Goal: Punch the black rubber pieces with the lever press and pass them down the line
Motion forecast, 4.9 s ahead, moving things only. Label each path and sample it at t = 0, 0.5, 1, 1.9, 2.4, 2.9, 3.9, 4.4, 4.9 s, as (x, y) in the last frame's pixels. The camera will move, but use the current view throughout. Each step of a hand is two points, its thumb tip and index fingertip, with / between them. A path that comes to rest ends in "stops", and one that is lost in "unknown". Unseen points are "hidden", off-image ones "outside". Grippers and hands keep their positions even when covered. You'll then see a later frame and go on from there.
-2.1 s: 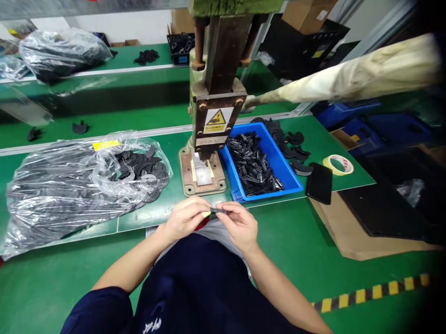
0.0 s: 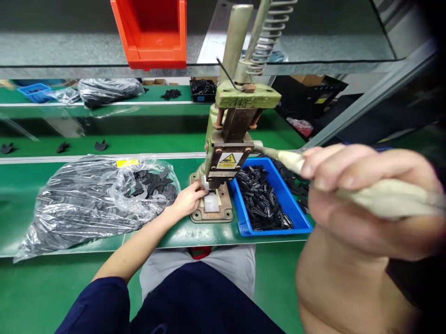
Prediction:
tape-wrapped press lever: (366, 190) (272, 200) (272, 200) (273, 201) (276, 201) (274, 197) (270, 200) (273, 200) hidden
curved black rubber piece: hidden hidden (154, 184) (202, 195) (202, 196) (201, 196) stops
curved black rubber piece: hidden hidden hidden hidden hidden hidden hidden (151, 170) (198, 186)
left hand: (199, 196)/(209, 193) (187, 191)/(195, 189) (151, 190)/(154, 186) (207, 192)/(201, 191) (203, 192)/(200, 194) (203, 194)/(200, 191) (156, 176)/(154, 174) (144, 174)/(147, 171) (200, 187)/(193, 186)

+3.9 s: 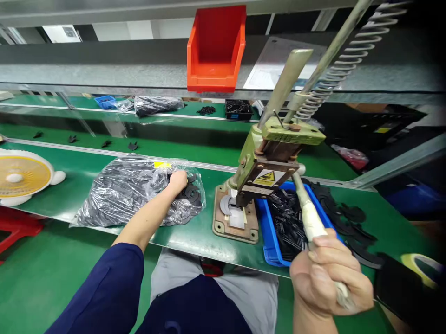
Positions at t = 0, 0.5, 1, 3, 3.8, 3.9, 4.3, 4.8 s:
tape-wrapped press lever: (314, 225) (324, 228) hidden (337, 235) outside outside stops
curved black rubber piece: (225, 204) (225, 204) (225, 204) hidden (223, 212) (220, 213) (231, 231) (252, 265)
curved black rubber piece: hidden (182, 174) (227, 197) hidden (223, 207) (220, 207) (231, 228) (253, 264)
left hand: (185, 179)/(183, 177) (176, 176)/(179, 174) (229, 198)/(222, 196) unknown

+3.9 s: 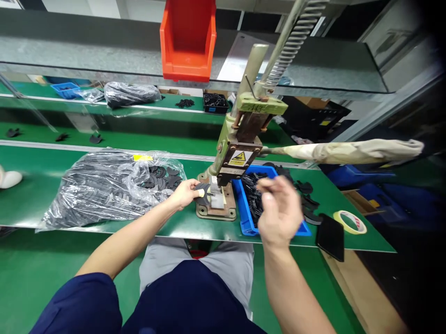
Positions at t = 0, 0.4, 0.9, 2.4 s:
curved black rubber piece: (202, 197) (212, 209) (230, 233) (223, 210)
curved black rubber piece: (202, 192) (212, 207) (231, 232) (223, 209)
left hand: (208, 194)/(202, 189) (213, 210)/(216, 209) (224, 226)/(229, 229) (227, 215)/(221, 209)
right hand: (263, 191)/(275, 179) (215, 213)/(212, 218) (225, 234)/(219, 241) (228, 215)/(224, 212)

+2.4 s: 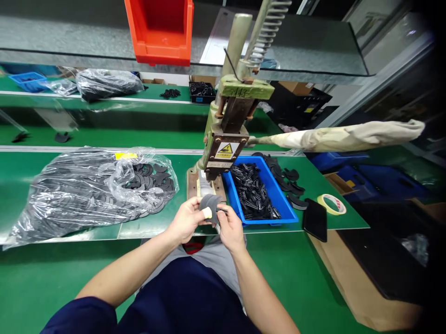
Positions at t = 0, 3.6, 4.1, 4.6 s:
curved black rubber piece: (211, 206) hidden (102, 137) (102, 137)
small black plastic clip: hidden hidden (251, 190) (241, 211)
right hand: (217, 210)/(213, 207) (245, 193)/(247, 188) (249, 189)/(251, 184) (244, 214)/(243, 212)

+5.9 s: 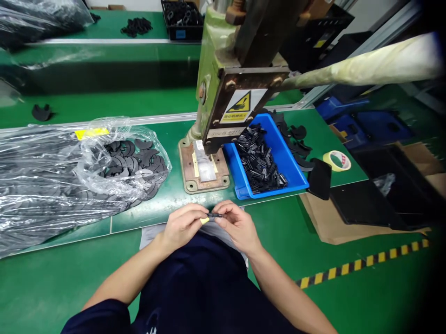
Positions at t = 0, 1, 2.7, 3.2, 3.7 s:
tape-wrapped press lever: (366, 67) (366, 67) (275, 155) (269, 155) (275, 158)
small black plastic clip: (215, 215) (203, 168) hidden hidden hidden
curved black rubber piece: hidden hidden (144, 149) (165, 166) (173, 203)
left hand: (206, 219)/(211, 219) (197, 172)/(200, 173) (150, 155)/(148, 152) (154, 166)/(161, 161) (160, 201)/(170, 193)
right hand: (215, 219)/(218, 215) (243, 203)/(242, 209) (305, 212)/(294, 214) (286, 206)/(289, 208) (302, 210)/(295, 212)

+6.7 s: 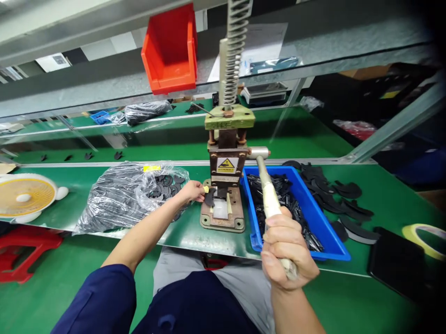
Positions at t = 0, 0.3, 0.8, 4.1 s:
curved black rubber piece: hidden hidden (182, 182) (213, 194)
left hand: (208, 191)/(203, 192) (181, 183)/(182, 180) (181, 185)/(183, 180) (213, 198)/(208, 194)

